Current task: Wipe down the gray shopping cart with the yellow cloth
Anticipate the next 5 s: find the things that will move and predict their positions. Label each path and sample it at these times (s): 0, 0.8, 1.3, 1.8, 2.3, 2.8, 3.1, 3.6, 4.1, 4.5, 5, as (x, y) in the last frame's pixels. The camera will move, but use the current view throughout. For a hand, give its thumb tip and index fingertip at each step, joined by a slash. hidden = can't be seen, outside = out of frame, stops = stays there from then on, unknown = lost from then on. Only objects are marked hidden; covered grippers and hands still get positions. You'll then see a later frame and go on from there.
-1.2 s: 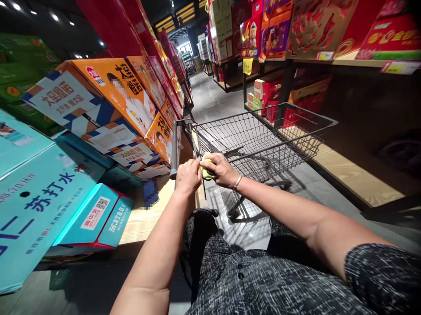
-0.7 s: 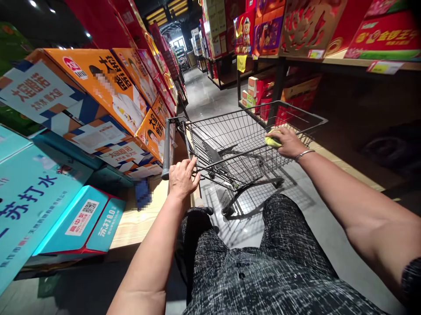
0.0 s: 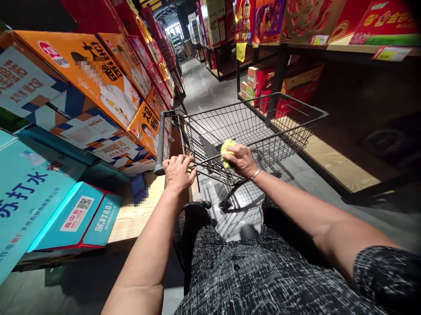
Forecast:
gray wire shopping cart: (237, 142) (234, 139) (233, 140) (233, 138) (237, 134) (235, 134) (234, 135) (230, 138) (229, 140) (224, 140) (221, 139)
yellow cloth: (228, 152) (234, 173) (197, 167) (233, 181) (230, 163) (233, 155) (234, 150) (247, 168) (218, 151) (279, 132) (239, 143)
left hand: (194, 167)/(194, 161) (186, 167)/(189, 160) (186, 164)/(188, 159) (186, 166)/(188, 159) (213, 166)/(214, 150) (214, 168)/(212, 152) (214, 168)/(213, 153) (209, 167)/(209, 154) (209, 165)/(208, 154) (210, 165)/(209, 154) (214, 162)/(212, 153)
right hand: (228, 161)/(221, 156) (233, 181)/(229, 182) (198, 180)/(190, 180) (234, 184)/(230, 179) (232, 174)/(224, 168) unknown

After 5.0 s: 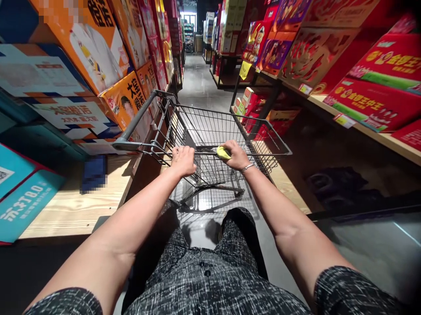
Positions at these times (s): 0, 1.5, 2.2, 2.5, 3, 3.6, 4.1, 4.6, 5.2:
gray wire shopping cart: (209, 143) (217, 146) (216, 144) (217, 142) (217, 141) (218, 140) (220, 140) (220, 140) (220, 136)
yellow cloth: (224, 152) (235, 168) (228, 164) (233, 186) (252, 163) (241, 154) (279, 171) (244, 182) (264, 160)
left hand: (195, 165)/(196, 155) (221, 156)/(223, 152) (221, 155)/(221, 153) (221, 157)/(221, 153) (217, 159)/(219, 153) (217, 151)/(214, 148) (225, 153)/(222, 149) (234, 163)/(239, 155) (233, 149)/(236, 148)
right hand: (224, 157)/(220, 147) (232, 181)/(223, 175) (228, 174)/(222, 167) (232, 192)/(226, 188) (250, 171)/(244, 165) (243, 166)/(236, 154) (281, 181)/(277, 168) (243, 189)/(238, 182) (257, 170)/(254, 161)

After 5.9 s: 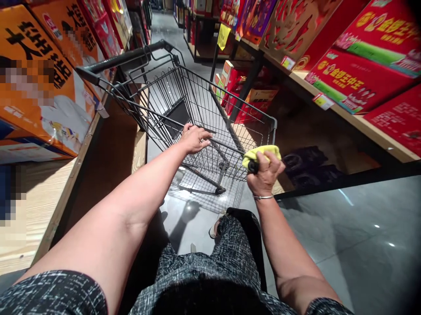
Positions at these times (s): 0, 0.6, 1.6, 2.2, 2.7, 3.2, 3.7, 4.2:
yellow cloth: (260, 156) (237, 155) (238, 178) (233, 181) (245, 174) (258, 157) (208, 172) (240, 164)
left hand: (210, 142)/(211, 139) (209, 147)/(211, 142) (222, 154)/(226, 145) (219, 151)/(224, 143) (219, 150)/(223, 143) (216, 146)/(217, 144) (200, 153)/(201, 155) (186, 158)/(188, 157)
right hand: (250, 169)/(250, 154) (243, 165)/(237, 152) (235, 187)/(232, 177) (232, 186)/(226, 178) (247, 182)/(246, 171) (258, 166)/(255, 153) (213, 181)/(208, 165) (242, 173)/(237, 160)

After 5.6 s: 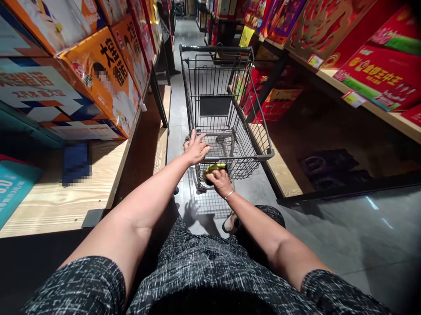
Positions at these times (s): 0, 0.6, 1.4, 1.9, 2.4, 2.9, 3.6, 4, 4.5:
yellow cloth: (214, 171) (220, 163) (219, 168) (232, 168) (230, 164) (226, 160) (220, 153) (242, 154) (220, 182)
left hand: (210, 147)/(210, 148) (199, 146)/(204, 144) (203, 151)/(203, 153) (203, 151)/(203, 153) (203, 150)/(203, 153) (202, 150)/(202, 153) (206, 163)/(209, 155) (211, 156)/(213, 152) (214, 147)/(218, 150)
right hand: (214, 178)/(207, 176) (220, 172)/(212, 168) (221, 176)/(215, 169) (231, 173)/(234, 162) (232, 171)/(226, 162) unknown

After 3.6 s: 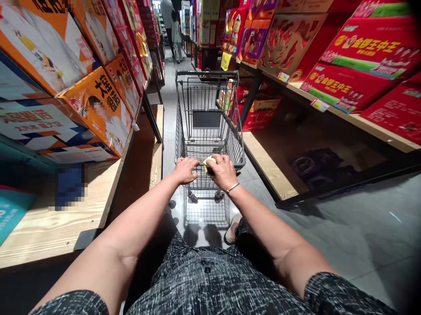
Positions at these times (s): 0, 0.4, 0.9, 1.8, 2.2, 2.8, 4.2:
gray wire shopping cart: (209, 129) (207, 130) (206, 129) (204, 128) (202, 128) stops
yellow cloth: (209, 163) (229, 162) (214, 191) (209, 178) (205, 164) (205, 174) (207, 163)
left hand: (196, 174)/(199, 166) (200, 166)/(202, 162) (202, 158)/(207, 160) (190, 154)/(190, 164) (195, 150)/(201, 165) (195, 151)/(199, 165) (190, 156)/(189, 168)
right hand: (213, 170)/(207, 164) (232, 168)/(225, 159) (210, 196)/(205, 197) (212, 187)/(202, 182) (211, 166)/(202, 165) (205, 183)/(200, 174) (209, 171)/(204, 161)

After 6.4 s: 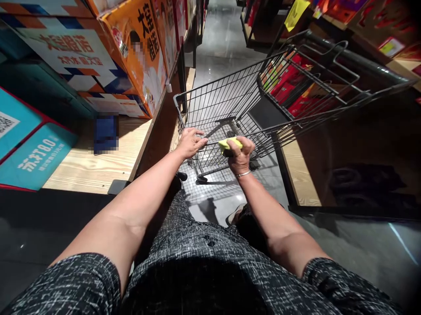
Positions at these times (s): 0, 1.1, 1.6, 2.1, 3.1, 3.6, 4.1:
gray wire shopping cart: (249, 118) (237, 113) (238, 114) (244, 114) (254, 110) (249, 115) (243, 110)
yellow cloth: (230, 145) (232, 132) (216, 156) (223, 129) (236, 124) (219, 157) (244, 131)
left hand: (206, 140)/(203, 148) (200, 125)/(196, 134) (197, 126)/(196, 135) (191, 128)/(196, 126) (193, 124)/(196, 117) (210, 140)/(217, 129) (212, 138)/(216, 129)
right hand: (228, 152)/(222, 144) (228, 140)/(227, 130) (222, 161)/(215, 154) (230, 135)/(221, 129) (235, 130)/(230, 120) (221, 163)/(215, 156) (241, 138)/(240, 129)

